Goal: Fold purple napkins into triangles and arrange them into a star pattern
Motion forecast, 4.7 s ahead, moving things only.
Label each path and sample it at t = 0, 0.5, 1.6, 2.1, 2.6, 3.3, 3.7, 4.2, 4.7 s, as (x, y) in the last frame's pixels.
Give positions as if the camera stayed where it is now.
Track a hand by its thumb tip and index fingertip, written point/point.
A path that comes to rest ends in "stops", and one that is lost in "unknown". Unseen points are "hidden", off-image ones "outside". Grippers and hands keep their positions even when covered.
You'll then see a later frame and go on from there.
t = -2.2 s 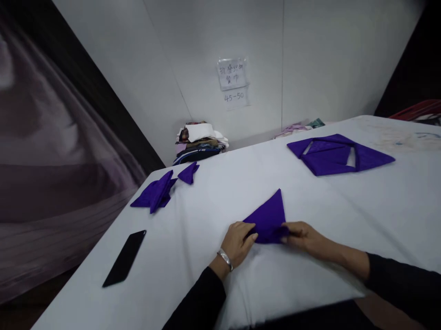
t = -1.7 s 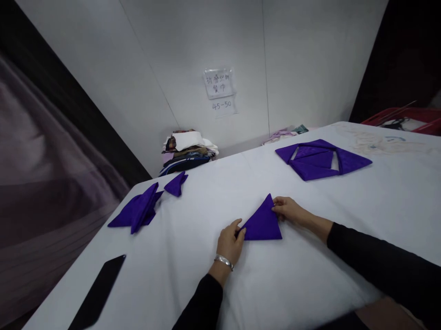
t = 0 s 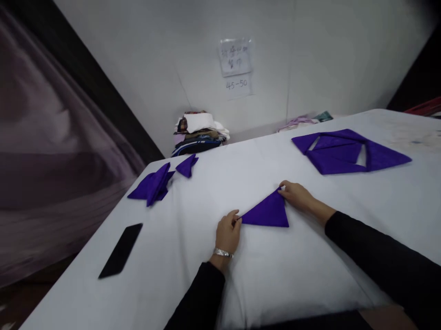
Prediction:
purple cloth napkin: (270, 212) (270, 214) (269, 208) (269, 211) (269, 214) (269, 215) (269, 214) (269, 211) (256, 199)
left hand: (238, 220)/(239, 212) (239, 223)/(242, 216) (284, 232)/(274, 206) unknown
right hand: (279, 191)/(279, 188) (279, 191)/(278, 188) (258, 212)/(250, 197) unknown

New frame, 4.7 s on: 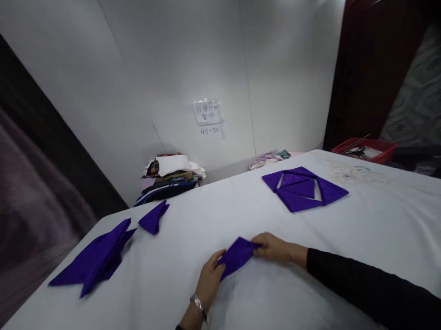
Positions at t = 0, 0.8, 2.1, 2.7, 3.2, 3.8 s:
purple cloth napkin: (238, 255) (236, 253) (235, 253) (231, 253) (238, 254) (233, 238)
left hand: (223, 264)/(228, 250) (249, 269)/(239, 245) (221, 267)/(209, 249) (208, 267)/(209, 258) (239, 244)/(244, 233) (226, 227)/(224, 229)
right hand: (253, 253)/(248, 252) (245, 261)/(240, 240) (259, 274)/(247, 244) unknown

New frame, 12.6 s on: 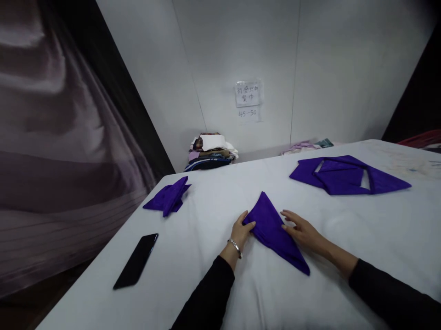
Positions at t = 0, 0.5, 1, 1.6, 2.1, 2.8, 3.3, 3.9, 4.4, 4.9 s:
purple cloth napkin: (271, 228) (271, 225) (272, 216) (283, 229) (278, 224) (270, 222) (275, 225) (280, 226) (271, 256) (244, 170)
left hand: (257, 219)/(248, 208) (258, 222)/(252, 214) (244, 223)/(243, 219) (250, 224)/(250, 225) (220, 202)/(218, 207) (188, 223)/(184, 228) (240, 207)/(236, 206) (217, 211)/(217, 211) (213, 277)/(209, 273) (180, 131)/(176, 137)
right hand: (283, 223)/(278, 212) (267, 236)/(265, 234) (314, 211)/(314, 218) (307, 217)/(310, 225) (315, 212)/(317, 223) (348, 202)/(346, 206) (339, 215)/(332, 215) (346, 236)/(342, 234) (342, 243)/(336, 238) (308, 127)/(304, 125)

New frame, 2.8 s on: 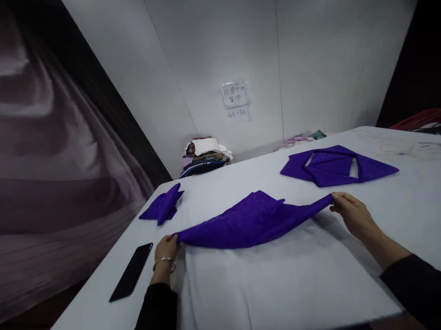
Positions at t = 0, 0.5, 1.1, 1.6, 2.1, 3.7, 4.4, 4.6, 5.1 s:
purple cloth napkin: (255, 223) (262, 225) (263, 226) (255, 257) (225, 174) (261, 216) (257, 219) stops
left hand: (179, 231)/(175, 237) (231, 209)/(228, 209) (205, 216)/(205, 217) (202, 283)/(200, 280) (156, 143)/(153, 149) (205, 211)/(203, 218) (202, 214)/(203, 217) (203, 216)/(204, 218) (203, 215)/(200, 214)
right hand: (331, 195)/(330, 199) (323, 209)/(318, 209) (329, 230)/(327, 228) (325, 237)/(320, 232) (284, 124)/(281, 122) unknown

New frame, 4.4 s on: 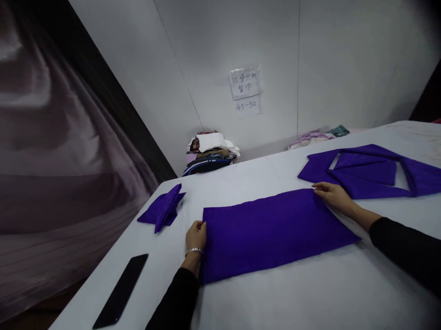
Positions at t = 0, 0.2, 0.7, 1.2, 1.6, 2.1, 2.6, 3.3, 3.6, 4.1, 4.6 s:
purple cloth napkin: (270, 234) (270, 234) (270, 234) (271, 231) (266, 230) (268, 232) (261, 232) (256, 230) (263, 233) (270, 232) (272, 227)
left hand: (205, 222)/(206, 225) (206, 224)/(207, 227) (206, 224)/(203, 222) (225, 260)/(214, 242) (246, 225)/(237, 212) (226, 217)/(216, 209) (255, 240)/(245, 223) (243, 252)/(237, 232) (198, 262)/(201, 250) (208, 248)/(204, 248) (219, 220)/(216, 218)
right hand: (313, 192)/(311, 188) (313, 194)/(310, 191) (309, 202)/(302, 195) (333, 240)/(321, 220) (268, 237)/(264, 215) (296, 198)/(297, 187) (267, 237)/(262, 216) (292, 252)/(283, 223) (330, 233)/(324, 211) (294, 252)/(282, 227) (295, 246)/(284, 224)

